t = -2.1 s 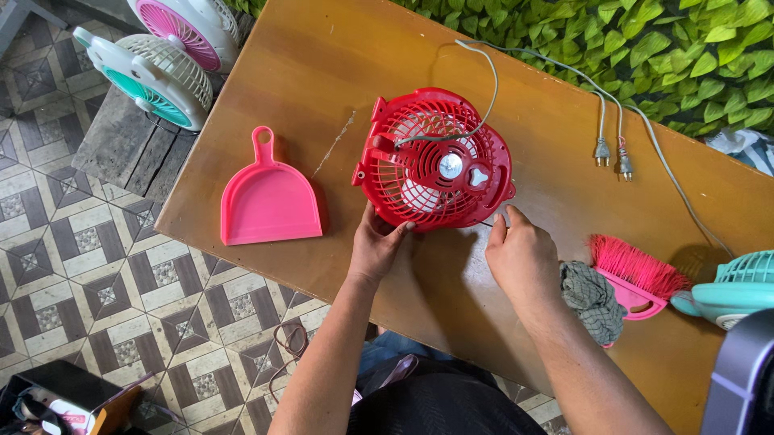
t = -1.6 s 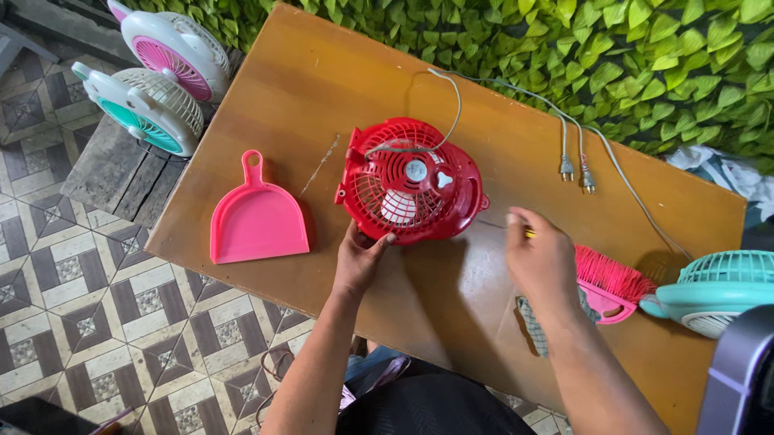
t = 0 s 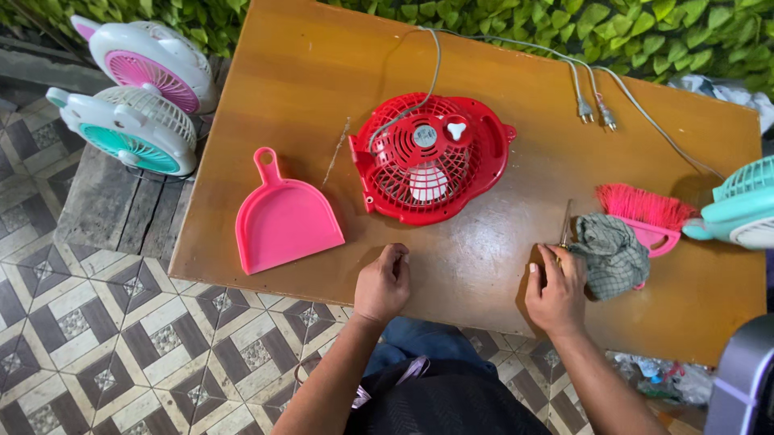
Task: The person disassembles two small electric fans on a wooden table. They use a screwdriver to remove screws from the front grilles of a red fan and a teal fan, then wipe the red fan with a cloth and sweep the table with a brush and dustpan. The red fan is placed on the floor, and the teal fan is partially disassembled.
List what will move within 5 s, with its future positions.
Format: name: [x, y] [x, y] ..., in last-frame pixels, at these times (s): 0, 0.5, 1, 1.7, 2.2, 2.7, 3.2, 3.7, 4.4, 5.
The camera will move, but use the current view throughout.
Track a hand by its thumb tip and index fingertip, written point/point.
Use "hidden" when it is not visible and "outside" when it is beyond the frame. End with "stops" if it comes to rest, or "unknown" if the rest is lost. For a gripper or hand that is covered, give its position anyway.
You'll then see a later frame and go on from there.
red electric fan: [429, 158] [429, 158] [429, 158] [416, 141] [485, 133] [455, 215] [458, 228] [460, 227] [461, 225] [468, 225]
yellow-handled screwdriver: [565, 232] [580, 242] stops
gray checked cloth: [611, 256] [624, 268] [645, 267] [662, 266] [649, 265] [631, 265] [658, 263] [645, 282] [597, 350] [597, 350]
left hand: [406, 258]/[404, 252] [412, 262]/[412, 255] [500, 263]/[511, 230] [503, 160]/[514, 122] [511, 145]/[477, 92] [419, 234]/[399, 221] [392, 220]/[365, 209] [399, 220]/[378, 216] [401, 221]/[380, 219] [405, 220]/[382, 217]
right hand: [531, 266]/[538, 244] [569, 266]/[582, 259] [600, 278]/[629, 268] [617, 280]/[659, 272] [613, 282]/[650, 273] [616, 286]/[646, 276] [656, 280]/[679, 274] [541, 269]/[537, 234] [520, 258]/[533, 221] [540, 268]/[542, 241]

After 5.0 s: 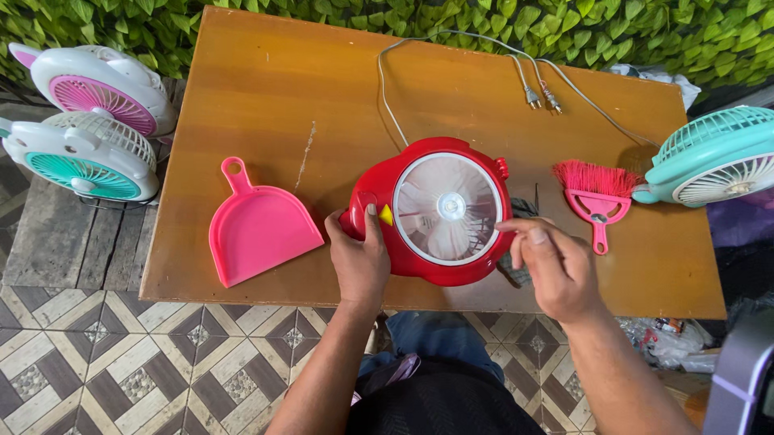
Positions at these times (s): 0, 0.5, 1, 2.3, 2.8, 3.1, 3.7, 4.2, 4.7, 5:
red electric fan: [431, 211] [430, 205] [429, 202] [402, 197] [406, 200] [401, 202] [409, 202] [404, 204] [406, 193] [406, 195]
gray checked cloth: [518, 239] [518, 239] [513, 248] [362, 123] [363, 132] [356, 133] [367, 126] [361, 137] [432, 106] [463, 135]
right hand: [498, 231]/[497, 208] [569, 257]/[564, 222] [513, 260]/[525, 243] [392, 142]/[402, 130] [395, 150]/[403, 144] [389, 149]/[400, 143] [391, 141]/[407, 133] [392, 146]/[404, 135] [452, 114]/[467, 108] [487, 143]/[506, 136]

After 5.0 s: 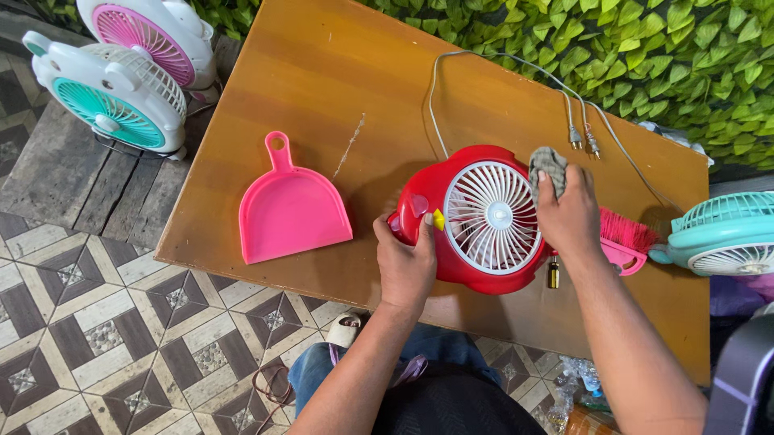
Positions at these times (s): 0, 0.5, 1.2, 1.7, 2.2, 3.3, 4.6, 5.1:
red electric fan: [476, 219] [482, 220] [487, 230] [472, 227] [477, 237] [462, 217] [476, 203] [472, 209]
gray checked cloth: [547, 172] [580, 276] [566, 238] [565, 238] [558, 210] [565, 240] [395, 212] [426, 268]
left hand: [429, 218]/[401, 215] [429, 220]/[399, 217] [416, 275]/[405, 210] [404, 262]/[423, 201] [411, 262]/[423, 205] [418, 214]/[396, 228] [395, 230]/[407, 225] [412, 225]/[413, 231]
right hand: [544, 178]/[562, 174] [579, 279]/[582, 268] [568, 226]/[553, 227] [559, 224]/[551, 235] [558, 207]/[539, 205] [564, 250]/[573, 224] [387, 234]/[382, 199] [424, 297]/[412, 257]

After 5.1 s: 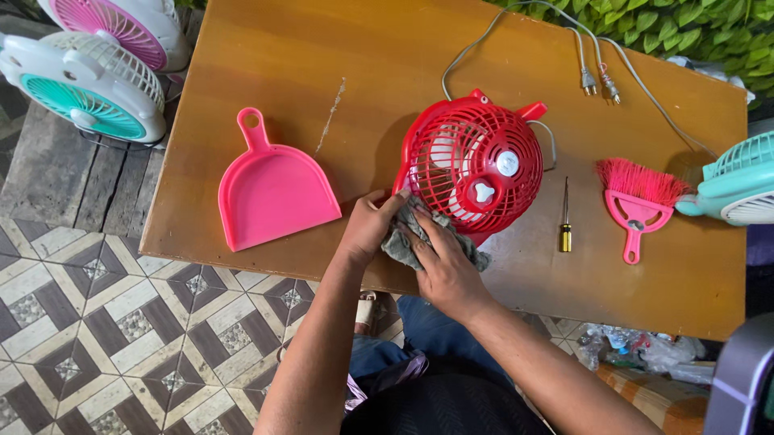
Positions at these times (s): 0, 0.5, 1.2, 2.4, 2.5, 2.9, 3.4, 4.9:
gray checked cloth: [421, 237] [461, 257] [525, 222] [449, 245] [442, 242] [486, 245] [433, 110] [553, 173]
left hand: [404, 192]/[409, 198] [406, 179]/[409, 191] [434, 208]/[413, 201] [413, 202]/[398, 197] [411, 201]/[401, 199] [416, 203]/[402, 201] [416, 201]/[404, 206] [412, 197]/[404, 198]
right hand: [421, 267]/[404, 226] [466, 283]/[450, 252] [520, 222]/[521, 208] [434, 265]/[427, 240] [424, 262]/[424, 248] [487, 263]/[492, 247] [441, 125]/[438, 101] [555, 173]/[555, 164]

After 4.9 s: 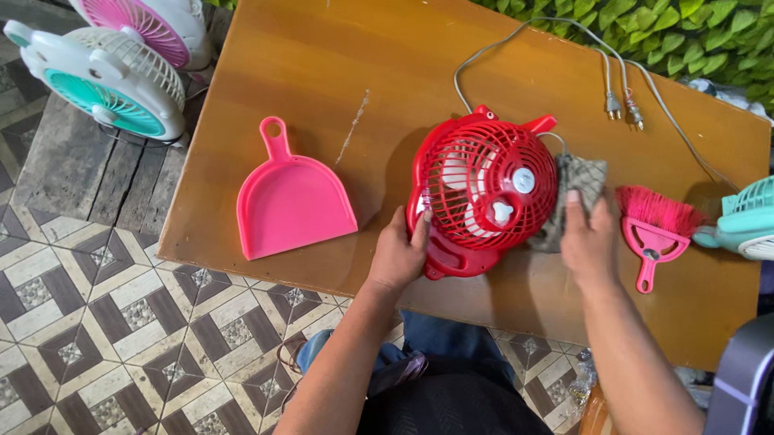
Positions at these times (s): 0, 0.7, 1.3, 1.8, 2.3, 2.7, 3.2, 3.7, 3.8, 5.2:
red electric fan: [481, 191] [459, 189] [438, 173] [376, 68] [443, 74] [438, 74] [422, 87] [404, 93] [404, 96] [425, 105]
gray checked cloth: [571, 197] [528, 227] [509, 245] [496, 271] [466, 302] [586, 223] [607, 154] [622, 167] [627, 202] [516, 249]
left hand: [427, 213]/[419, 213] [419, 211]/[407, 217] [374, 272]/[322, 211] [331, 118]/[281, 96] [435, 89]/[398, 65] [448, 127]/[418, 79] [429, 147]/[413, 97] [386, 159]/[379, 114] [369, 163]/[369, 117] [530, 306]/[521, 303]
right hand: [573, 198]/[573, 188] [526, 225]/[527, 213] [462, 216]/[454, 170] [504, 287]/[515, 251] [482, 321]/[477, 273] [585, 208]/[587, 214] [616, 113]/[653, 94] [633, 132]/[651, 134] [625, 161]/[625, 170] [529, 214]/[512, 224]

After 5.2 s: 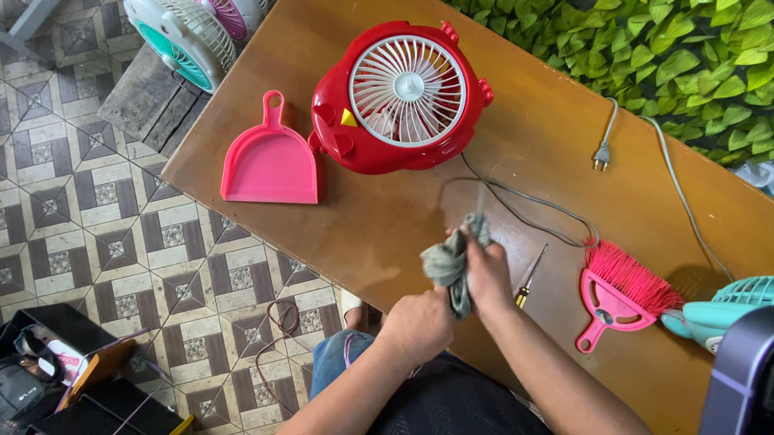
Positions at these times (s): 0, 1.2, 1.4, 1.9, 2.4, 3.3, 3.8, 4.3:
red electric fan: [399, 99] [399, 99] [399, 99] [399, 99] [399, 99] [399, 99] [396, 100] [383, 108]
gray checked cloth: [455, 262] [448, 265] [440, 267] [437, 264] [542, 197] [542, 228] stops
left hand: [444, 318]/[439, 314] [446, 299]/[442, 279] [446, 304]/[440, 286] [383, 320]/[377, 311] [371, 311]/[363, 308] [454, 269]/[435, 256] [325, 118]/[332, 125] [305, 114]/[326, 133]
right hand: [465, 228]/[450, 234] [467, 225]/[446, 239] [456, 229]/[437, 244] [459, 207]/[440, 221] [567, 141]/[571, 161] [521, 297]/[509, 289] [523, 316]/[529, 280] [436, 223]/[456, 194]

